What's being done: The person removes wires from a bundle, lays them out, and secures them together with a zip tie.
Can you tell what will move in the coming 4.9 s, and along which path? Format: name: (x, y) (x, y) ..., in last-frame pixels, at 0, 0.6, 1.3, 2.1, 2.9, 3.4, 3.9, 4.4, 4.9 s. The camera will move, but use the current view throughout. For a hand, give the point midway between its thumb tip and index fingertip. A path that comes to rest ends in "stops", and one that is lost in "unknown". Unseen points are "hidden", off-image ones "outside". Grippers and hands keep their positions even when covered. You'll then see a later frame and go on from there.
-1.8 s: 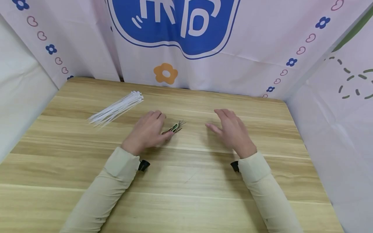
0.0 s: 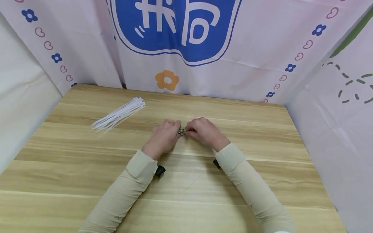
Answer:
bundle of colored wires: (181, 132) (184, 132) (186, 136) (177, 132) (172, 125) (172, 124) (173, 124) (172, 128) (171, 122)
brown wire: hidden hidden hidden (190, 135) (191, 130) (189, 131) (188, 129) (191, 128) (191, 125)
left hand: (174, 132) (180, 134) (181, 138) (171, 135) (165, 129) (166, 128) (166, 129) (166, 133) (164, 126)
right hand: (181, 133) (181, 133) (185, 135) (198, 135) (204, 131) (200, 132) (199, 132) (207, 128) (208, 127)

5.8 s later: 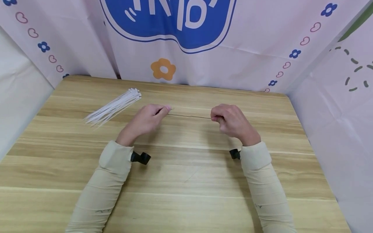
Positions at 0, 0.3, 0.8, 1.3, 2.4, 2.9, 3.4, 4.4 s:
bundle of colored wires: (160, 111) (164, 121) (162, 113) (167, 115) (167, 117) (169, 121) (167, 109) (167, 118)
brown wire: (190, 116) (193, 121) (192, 115) (193, 116) (189, 126) (193, 123) (191, 118) (192, 121)
left hand: (160, 114) (168, 123) (163, 115) (161, 116) (166, 122) (167, 125) (164, 115) (164, 122)
right hand: (210, 119) (213, 119) (215, 117) (218, 116) (203, 125) (209, 124) (211, 122) (213, 121)

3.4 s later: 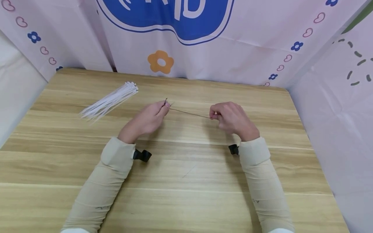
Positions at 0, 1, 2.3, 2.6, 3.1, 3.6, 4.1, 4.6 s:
bundle of colored wires: (165, 104) (165, 113) (152, 113) (147, 113) (144, 109) (140, 110) (143, 118) (145, 119)
brown wire: (189, 113) (190, 117) (194, 113) (194, 112) (189, 121) (186, 118) (190, 119) (193, 118)
left hand: (162, 110) (161, 117) (151, 120) (148, 119) (143, 113) (142, 116) (141, 125) (144, 126)
right hand: (209, 118) (212, 117) (228, 110) (230, 109) (219, 114) (224, 120) (232, 114) (239, 114)

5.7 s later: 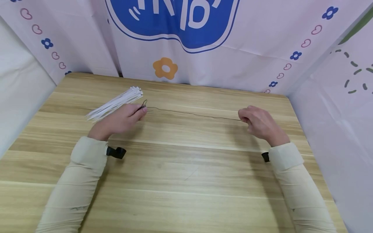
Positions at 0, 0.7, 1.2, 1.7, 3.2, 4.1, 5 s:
bundle of colored wires: (142, 107) (144, 122) (146, 116) (147, 115) (157, 121) (178, 126) (183, 133)
brown wire: (194, 115) (197, 121) (195, 123) (194, 129) (195, 135) stops
left hand: (139, 115) (140, 126) (140, 121) (141, 120) (153, 125) (172, 130) (183, 136)
right hand: (247, 120) (246, 120) (233, 121) (229, 123) (221, 121) (190, 131) (183, 134)

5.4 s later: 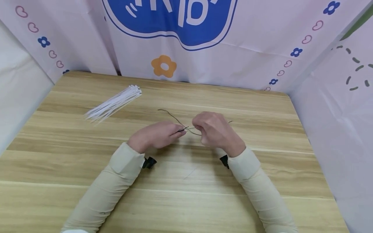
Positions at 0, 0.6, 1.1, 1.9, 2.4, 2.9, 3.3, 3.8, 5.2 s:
bundle of colored wires: (181, 131) (172, 129) (175, 124) (165, 116) (155, 112) (147, 113) (139, 116) (136, 118) (139, 113)
green wire: (190, 128) (194, 121) (197, 119) (197, 116) (195, 115) (193, 118) stops
left hand: (176, 136) (167, 132) (169, 131) (162, 122) (154, 119) (147, 120) (140, 121) (134, 123) (136, 117)
right hand: (202, 128) (213, 118) (218, 116) (224, 114) (231, 114) (235, 118) (236, 120) (240, 120) (242, 122)

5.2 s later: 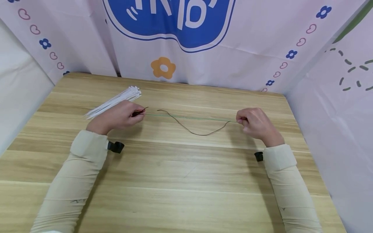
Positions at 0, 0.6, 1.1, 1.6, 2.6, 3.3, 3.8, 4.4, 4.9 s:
bundle of colored wires: (139, 113) (144, 114) (144, 114) (146, 114) (147, 116) (160, 121) (167, 125) (174, 132) (177, 133)
green wire: (191, 118) (192, 118) (193, 118) (191, 118) (192, 127) stops
left hand: (136, 117) (140, 117) (141, 118) (142, 118) (143, 120) (154, 124) (161, 128) (169, 134) (171, 136)
right hand: (240, 122) (233, 122) (236, 125) (228, 124) (225, 124) (214, 125) (205, 127) (187, 131) (175, 132)

